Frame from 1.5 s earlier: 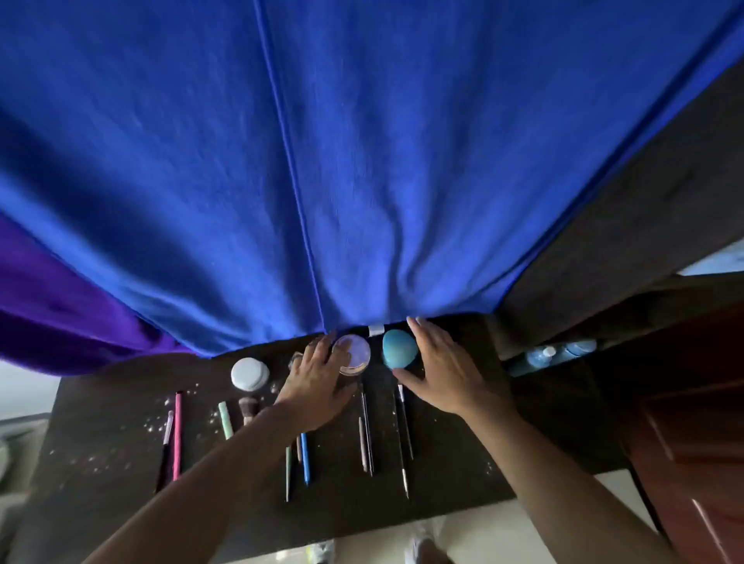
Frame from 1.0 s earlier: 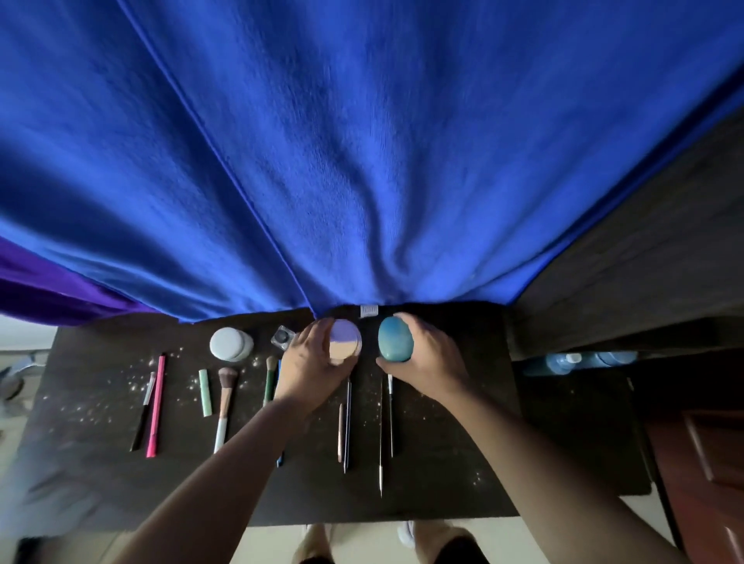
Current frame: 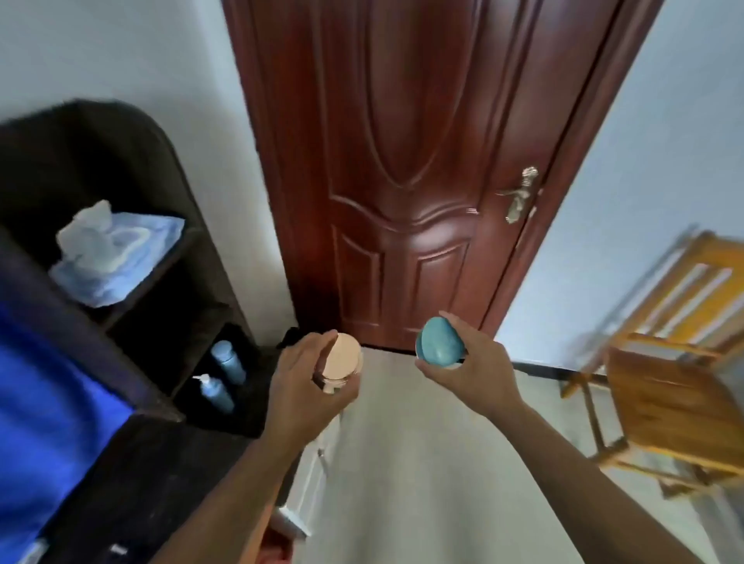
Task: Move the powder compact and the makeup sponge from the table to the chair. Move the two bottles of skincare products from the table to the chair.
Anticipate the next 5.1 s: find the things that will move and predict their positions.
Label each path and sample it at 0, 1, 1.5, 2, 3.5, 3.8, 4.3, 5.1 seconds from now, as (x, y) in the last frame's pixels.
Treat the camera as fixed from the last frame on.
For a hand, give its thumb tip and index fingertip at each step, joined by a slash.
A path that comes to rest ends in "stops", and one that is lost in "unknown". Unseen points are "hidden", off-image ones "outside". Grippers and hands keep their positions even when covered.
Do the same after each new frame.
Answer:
round powder compact: (338, 359) (732, 275) outside outside (624, 356) stops
teal makeup sponge: (441, 342) outside outside outside (645, 357) stops
left hand: (357, 380)/(335, 337) outside/(731, 264) outside outside (678, 316)/(655, 296) outside/(738, 173) outside (397, 404)/(319, 402)
right hand: (417, 365)/(438, 314) outside outside outside (711, 318)/(719, 302) outside outside (407, 307)/(378, 260)

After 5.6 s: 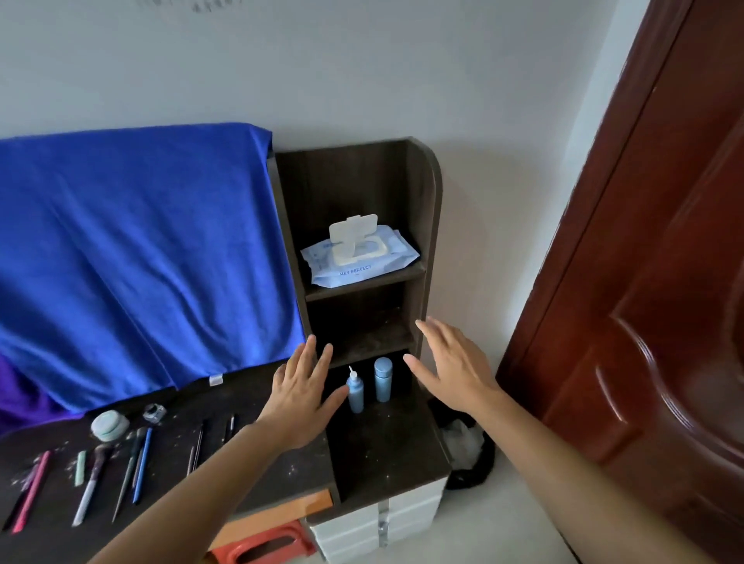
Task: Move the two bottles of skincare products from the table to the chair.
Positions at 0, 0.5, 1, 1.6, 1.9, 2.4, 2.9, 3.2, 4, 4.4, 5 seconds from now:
blue pump bottle: (355, 392) (355, 392) (355, 392) (374, 380) (408, 321) outside hidden hidden hidden hidden hidden
blue capped bottle: (384, 379) (384, 379) (384, 379) (423, 369) (476, 329) outside hidden hidden hidden hidden hidden
left hand: (345, 384)/(327, 339) (360, 371)/(352, 353) (367, 393)/(339, 380) (384, 386)/(368, 368) (419, 333)/(406, 306) outside unknown
right hand: (409, 354)/(421, 320) (396, 347)/(404, 344) (380, 384)/(392, 354) (414, 377)/(424, 362) (461, 337)/(482, 318) outside unknown

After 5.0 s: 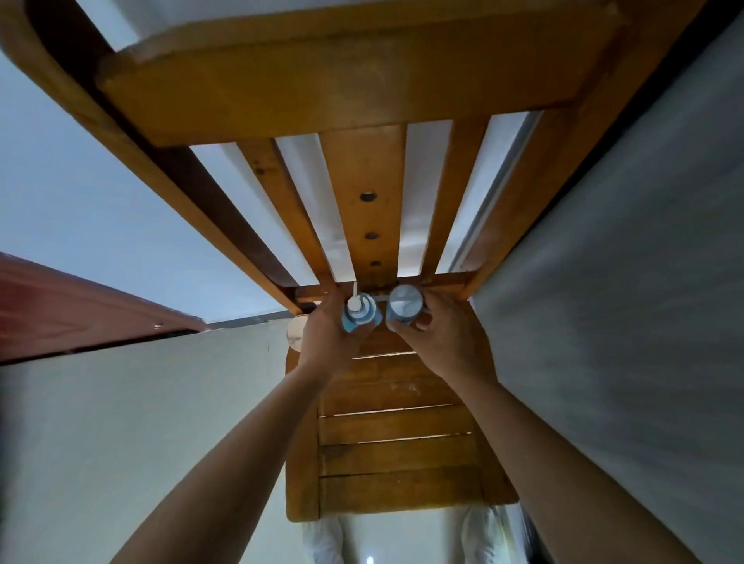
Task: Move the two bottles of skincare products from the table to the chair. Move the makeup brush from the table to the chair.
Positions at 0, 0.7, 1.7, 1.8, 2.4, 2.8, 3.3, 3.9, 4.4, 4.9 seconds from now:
blue pump bottle: (362, 310) (374, 320) stops
left hand: (377, 317)/(357, 291) (344, 328)/(319, 282) unknown
right hand: (390, 320)/(406, 290) (435, 325)/(463, 274) unknown

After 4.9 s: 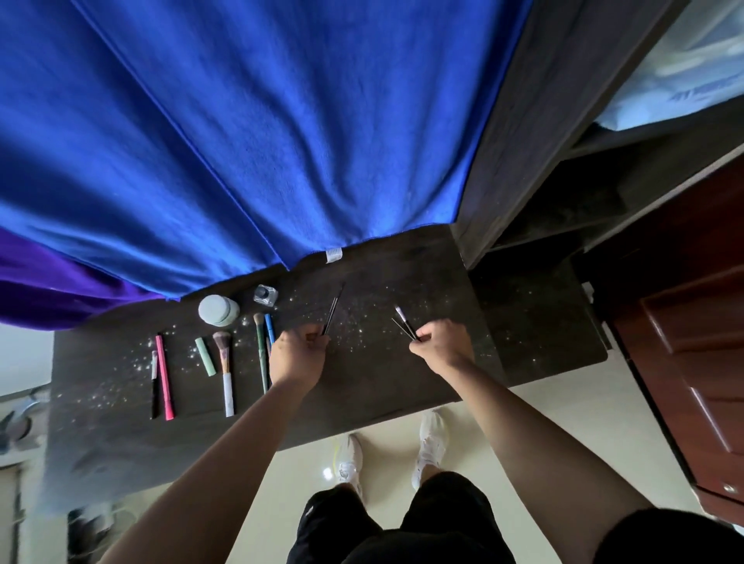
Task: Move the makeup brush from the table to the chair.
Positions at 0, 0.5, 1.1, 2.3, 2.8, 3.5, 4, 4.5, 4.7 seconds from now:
thin black and brown makeup brushes: (331, 314) (297, 325) (349, 313) hidden hidden hidden outside outside outside
thin black brushes with pale tips: (409, 329) (395, 343) (450, 355) hidden hidden hidden outside outside outside
left hand: (323, 336)/(323, 330) (283, 350)/(288, 344) (344, 324)/(345, 309) unknown
right hand: (415, 345)/(415, 342) (403, 349)/(409, 352) (444, 347)/(444, 347) unknown

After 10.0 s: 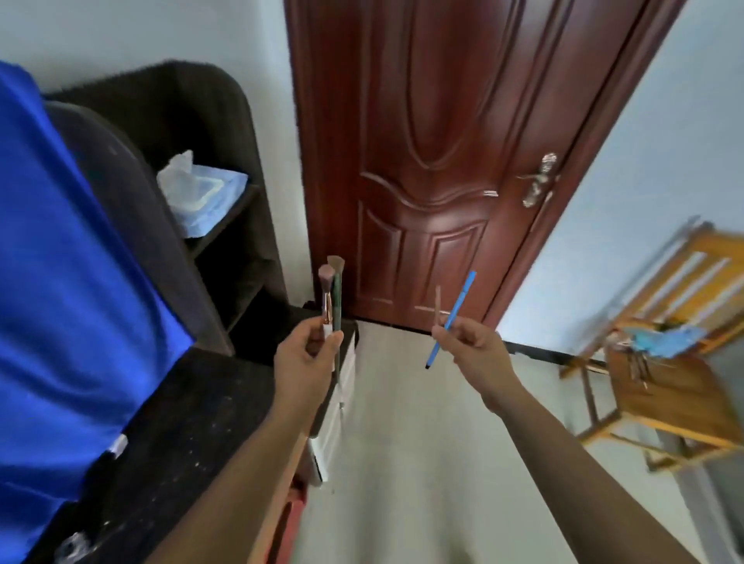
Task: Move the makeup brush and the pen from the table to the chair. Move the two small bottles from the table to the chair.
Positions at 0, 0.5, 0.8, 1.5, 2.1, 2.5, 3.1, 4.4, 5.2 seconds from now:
white and green fluffy makeup brushes: (331, 310) outside outside outside outside outside (659, 371) outside hidden
blue pen and brown pencil: (449, 320) outside outside outside outside outside (673, 388) outside hidden
left hand: (338, 334)/(336, 330) (723, 376)/(735, 372) outside outside outside outside (668, 375)/(667, 372) outside outside
right hand: (433, 331)/(438, 340) outside outside outside outside outside (682, 378)/(685, 378) outside (541, 474)/(506, 413)

